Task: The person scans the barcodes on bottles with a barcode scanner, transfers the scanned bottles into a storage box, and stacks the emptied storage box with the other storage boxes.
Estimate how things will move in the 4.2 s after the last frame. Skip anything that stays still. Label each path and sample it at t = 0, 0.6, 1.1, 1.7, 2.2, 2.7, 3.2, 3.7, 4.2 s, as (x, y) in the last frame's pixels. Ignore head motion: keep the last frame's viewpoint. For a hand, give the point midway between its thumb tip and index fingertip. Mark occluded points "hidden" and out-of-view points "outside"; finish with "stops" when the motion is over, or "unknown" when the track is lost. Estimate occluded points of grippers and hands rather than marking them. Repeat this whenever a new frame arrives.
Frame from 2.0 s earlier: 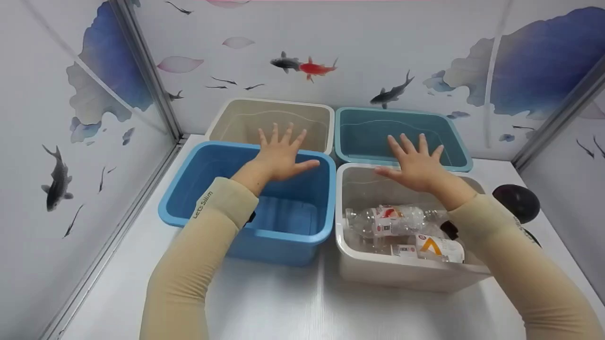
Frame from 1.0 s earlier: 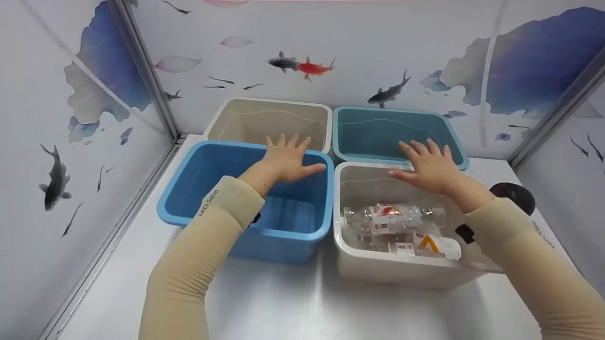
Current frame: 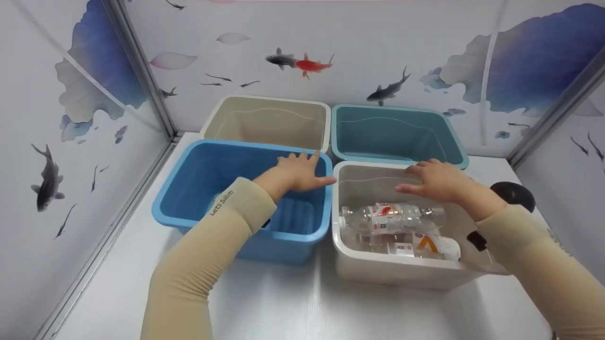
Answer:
clear water bottle with red and white label: (393, 217) (393, 217) (393, 217) (394, 218) (394, 216) (395, 216) (395, 215) (402, 210) (407, 207)
left hand: (331, 166) (338, 178) (339, 185) stops
right hand: (403, 183) (399, 197) (397, 214) (398, 223) (396, 217) (397, 216) (397, 216) (405, 209) (409, 207)

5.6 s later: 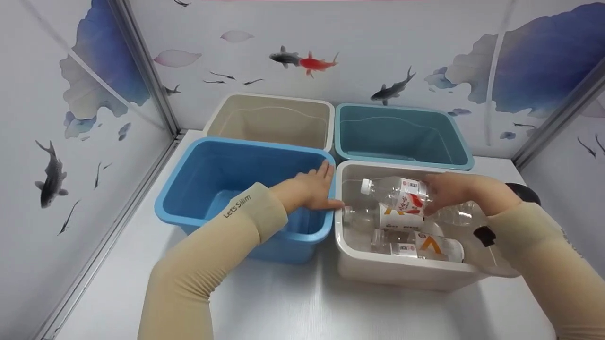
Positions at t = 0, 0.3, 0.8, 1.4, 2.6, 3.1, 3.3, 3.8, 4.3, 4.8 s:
clear water bottle with red and white label: (419, 197) (423, 195) (427, 192) (441, 185) (469, 168) (481, 160) (500, 155) (527, 165) (536, 172) (520, 185)
right hand: (419, 200) (419, 195) (424, 195) (441, 189) (475, 164) (489, 157) (504, 156) (533, 170) (546, 177) (519, 186)

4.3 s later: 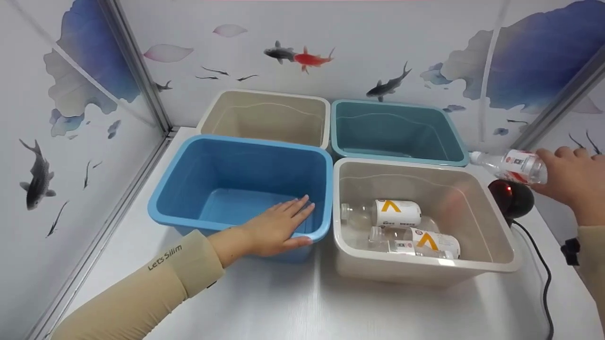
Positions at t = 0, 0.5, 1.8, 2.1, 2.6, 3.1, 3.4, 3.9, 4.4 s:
clear water bottle with red and white label: (530, 168) (515, 181) (504, 182) (511, 179) (522, 174) (537, 168) (542, 160) (538, 146) (522, 138)
right hand: (540, 173) (514, 182) (493, 185) (507, 181) (526, 178) (548, 172) (555, 163) (550, 152) (531, 144)

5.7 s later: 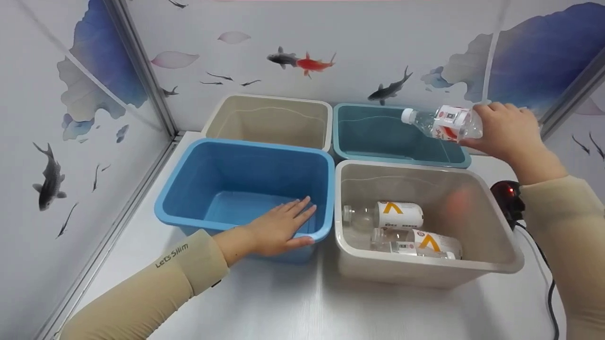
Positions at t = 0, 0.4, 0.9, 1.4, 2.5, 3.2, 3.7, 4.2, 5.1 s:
clear water bottle with red and white label: (463, 125) (446, 123) (411, 122) (372, 120) (330, 135) (319, 133) (307, 134) (298, 137) (285, 139)
right hand: (468, 127) (451, 127) (414, 126) (376, 122) (333, 134) (336, 133) (323, 132) (313, 134) (308, 134)

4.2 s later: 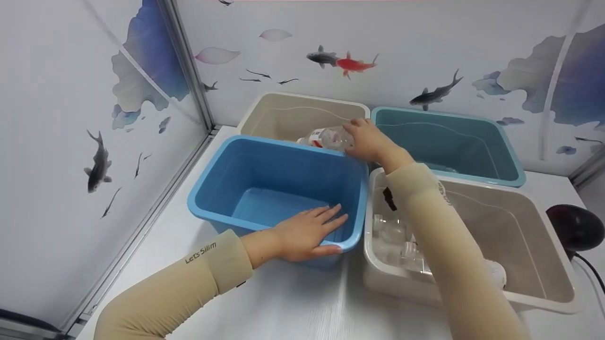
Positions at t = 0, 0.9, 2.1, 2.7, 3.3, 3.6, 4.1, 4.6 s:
clear water bottle with red and white label: (333, 141) (318, 142) stops
right hand: (349, 138) (342, 138) (370, 142) (404, 153) (433, 185) (435, 203) (431, 224) (431, 230)

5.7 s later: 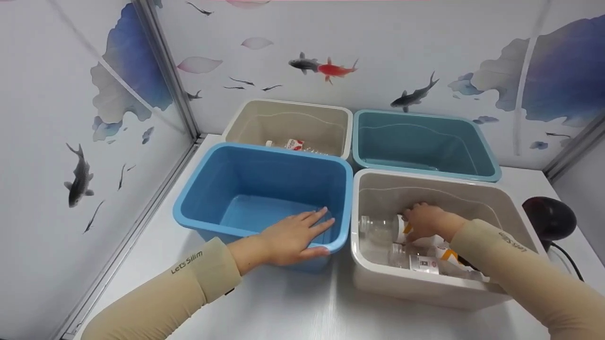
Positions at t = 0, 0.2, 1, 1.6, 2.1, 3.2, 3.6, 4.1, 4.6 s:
clear bottle with white label and orange V: (403, 228) (403, 229) (404, 229) (403, 225) (404, 226) (409, 230) (412, 234) (422, 209) (440, 193)
right hand: (408, 233) (409, 234) (418, 230) (416, 217) (418, 224) (427, 217) (432, 228) (443, 208) (459, 195)

